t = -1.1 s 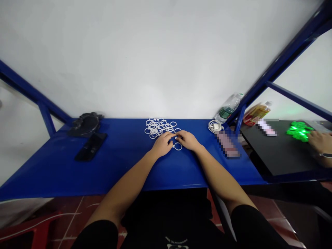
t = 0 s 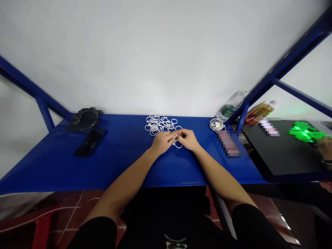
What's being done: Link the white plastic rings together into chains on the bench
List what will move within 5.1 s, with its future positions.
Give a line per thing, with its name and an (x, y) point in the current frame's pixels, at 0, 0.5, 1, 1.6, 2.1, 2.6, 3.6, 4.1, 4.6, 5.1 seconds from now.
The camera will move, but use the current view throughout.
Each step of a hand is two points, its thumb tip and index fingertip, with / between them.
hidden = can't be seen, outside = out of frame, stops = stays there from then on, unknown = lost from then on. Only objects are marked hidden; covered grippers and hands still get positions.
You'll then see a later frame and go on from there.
white plastic ring: (178, 144) (178, 144) (178, 144) (178, 144) (178, 144) (178, 144) (178, 144) (178, 144) (187, 154) (189, 157)
white plastic ring: (174, 139) (174, 140) (174, 140) (173, 139) (175, 146) (178, 151) (178, 151) (178, 151) (180, 157) (180, 156)
white plastic ring: (178, 129) (178, 129) (178, 129) (178, 129) (178, 128) (177, 131) (174, 138) (175, 135) (181, 150) (181, 150)
white plastic ring: (174, 121) (174, 121) (174, 121) (174, 121) (174, 121) (174, 121) (174, 121) (174, 121) (177, 125) (178, 137)
left hand: (175, 136)/(177, 133) (173, 136)/(175, 135) (173, 137)/(173, 140) (173, 137)/(175, 136) (181, 148)/(182, 143) (175, 136)/(177, 130) (176, 139)/(177, 134) (176, 138)/(177, 134) (186, 155)/(185, 155) (177, 137)/(177, 132)
right hand: (177, 137)/(176, 137) (179, 137)/(176, 137) (176, 139)/(176, 139) (178, 138)/(178, 139) (186, 132)/(179, 127) (179, 132)/(177, 131) (178, 139)/(175, 137) (183, 132)/(177, 125) (178, 126)/(174, 124) (179, 136)/(178, 135)

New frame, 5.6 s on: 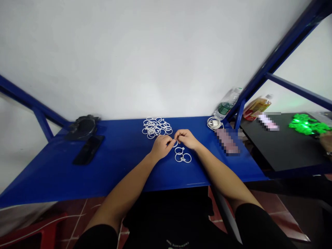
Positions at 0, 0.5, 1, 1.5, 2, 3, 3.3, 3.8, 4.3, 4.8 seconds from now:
white plastic ring: (175, 142) (180, 147) (179, 154) stops
white plastic ring: (169, 131) (169, 131) (172, 132) (167, 134) (168, 137) (173, 138) (179, 147) stops
left hand: (174, 139)/(171, 145) (180, 148)/(177, 148) (175, 140)/(174, 141) (168, 133)/(171, 131) (167, 136)/(167, 137) (169, 140)/(170, 141) (176, 147)/(179, 149) (175, 145)/(177, 148) (167, 133)/(168, 128) (167, 135)/(169, 134)
right hand: (179, 139)/(175, 140) (180, 135)/(171, 130) (175, 133)/(170, 129) (174, 134)/(169, 131) (172, 135)/(168, 135) (177, 130)/(172, 130) (175, 135)/(169, 132) (175, 136)/(170, 134) (171, 140)/(167, 140) (170, 141)/(167, 142)

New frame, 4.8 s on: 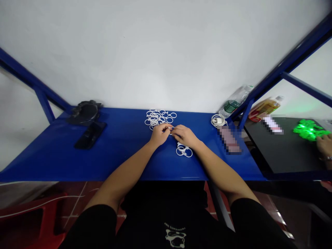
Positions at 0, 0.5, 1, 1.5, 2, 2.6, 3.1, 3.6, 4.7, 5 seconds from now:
white plastic ring: (171, 130) (170, 131) (171, 132) (177, 134) (180, 139) stops
white plastic ring: hidden hidden hidden (155, 123) (154, 123) (174, 127) (174, 130) (174, 131) (178, 128) (181, 130)
left hand: (169, 128)/(172, 128) (167, 130)/(171, 129) (169, 130)/(174, 130) (158, 123)/(157, 122) (159, 118)/(160, 118) (171, 127)/(168, 132) (173, 130)/(167, 136) (171, 130)/(169, 136) (176, 134)/(173, 133) (166, 130)/(165, 129)
right hand: (173, 135)/(169, 135) (172, 136)/(168, 137) (173, 134)/(170, 134) (175, 132)/(173, 130) (173, 136)/(172, 133) (175, 131)/(173, 130) (178, 130)/(174, 129) (175, 136)/(171, 131) (184, 129)/(178, 130) (183, 128)/(178, 125)

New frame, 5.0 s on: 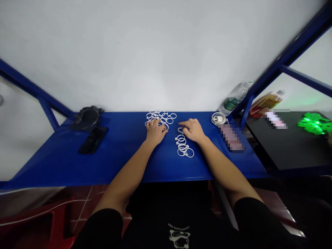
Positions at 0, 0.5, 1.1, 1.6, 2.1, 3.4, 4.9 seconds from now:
white plastic ring: (164, 127) (176, 127) (175, 131) (171, 132) (179, 132) hidden (181, 136)
white plastic ring: hidden hidden hidden hidden (159, 125) (172, 127) (181, 133)
left hand: (166, 130)/(165, 130) (175, 132)/(175, 131) (172, 131)/(174, 129) (167, 131)/(171, 132) (163, 128)/(164, 123) (172, 128)/(172, 127) (162, 128)/(162, 126)
right hand: (183, 128)/(178, 125) (178, 127)/(176, 124) (176, 129)/(174, 128) (174, 133)/(172, 133) (185, 124)/(181, 125) (174, 131)/(172, 122) (181, 128)/(176, 128)

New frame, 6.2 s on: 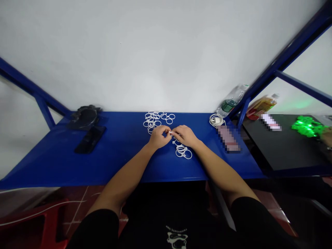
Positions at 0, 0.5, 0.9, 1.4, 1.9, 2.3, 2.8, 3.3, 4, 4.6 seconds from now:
white plastic ring: (171, 133) (175, 126) (177, 133) hidden hidden hidden hidden hidden hidden hidden
white plastic ring: hidden hidden (158, 125) (172, 124) (172, 124) (172, 127) (171, 129) (171, 129) (183, 127) hidden
left hand: (168, 133)/(170, 132) (169, 129)/(170, 124) (159, 127)/(159, 127) (171, 129)/(171, 129) (167, 127)/(169, 120) (168, 127)/(169, 125) (166, 129)/(170, 129) (166, 130)/(170, 129) (169, 132)/(171, 128) (170, 129)/(171, 130)
right hand: (171, 134)/(171, 134) (176, 127)/(175, 127) (175, 131)/(177, 133) (175, 130)/(173, 120) (176, 131)/(171, 131) (177, 130)/(171, 128) (174, 133)/(168, 132) (173, 134)/(168, 133) (183, 126)/(178, 120) (177, 130)/(173, 127)

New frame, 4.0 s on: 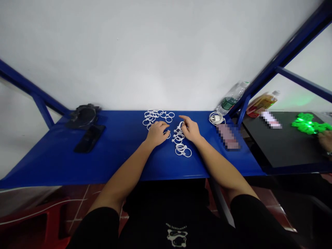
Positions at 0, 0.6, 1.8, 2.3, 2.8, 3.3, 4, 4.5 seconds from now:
white plastic ring: (167, 134) (171, 131) (174, 131) (174, 132) (175, 130) (177, 128) hidden hidden
white plastic ring: hidden hidden (151, 128) (151, 128) (151, 128) (153, 129) (172, 130) (173, 132)
left hand: (168, 131)/(170, 126) (170, 127)/(171, 129) (173, 129)/(173, 130) (173, 130)/(173, 131) (175, 131)/(175, 131) (154, 125)/(154, 123) (172, 129)/(172, 131) (176, 132)/(175, 131)
right hand: (183, 124)/(177, 118) (176, 128)/(172, 125) (176, 130)/(174, 133) (175, 131)/(174, 134) (179, 130)/(176, 133) (178, 126)/(174, 124) (175, 129)/(170, 128) (179, 130)/(176, 131)

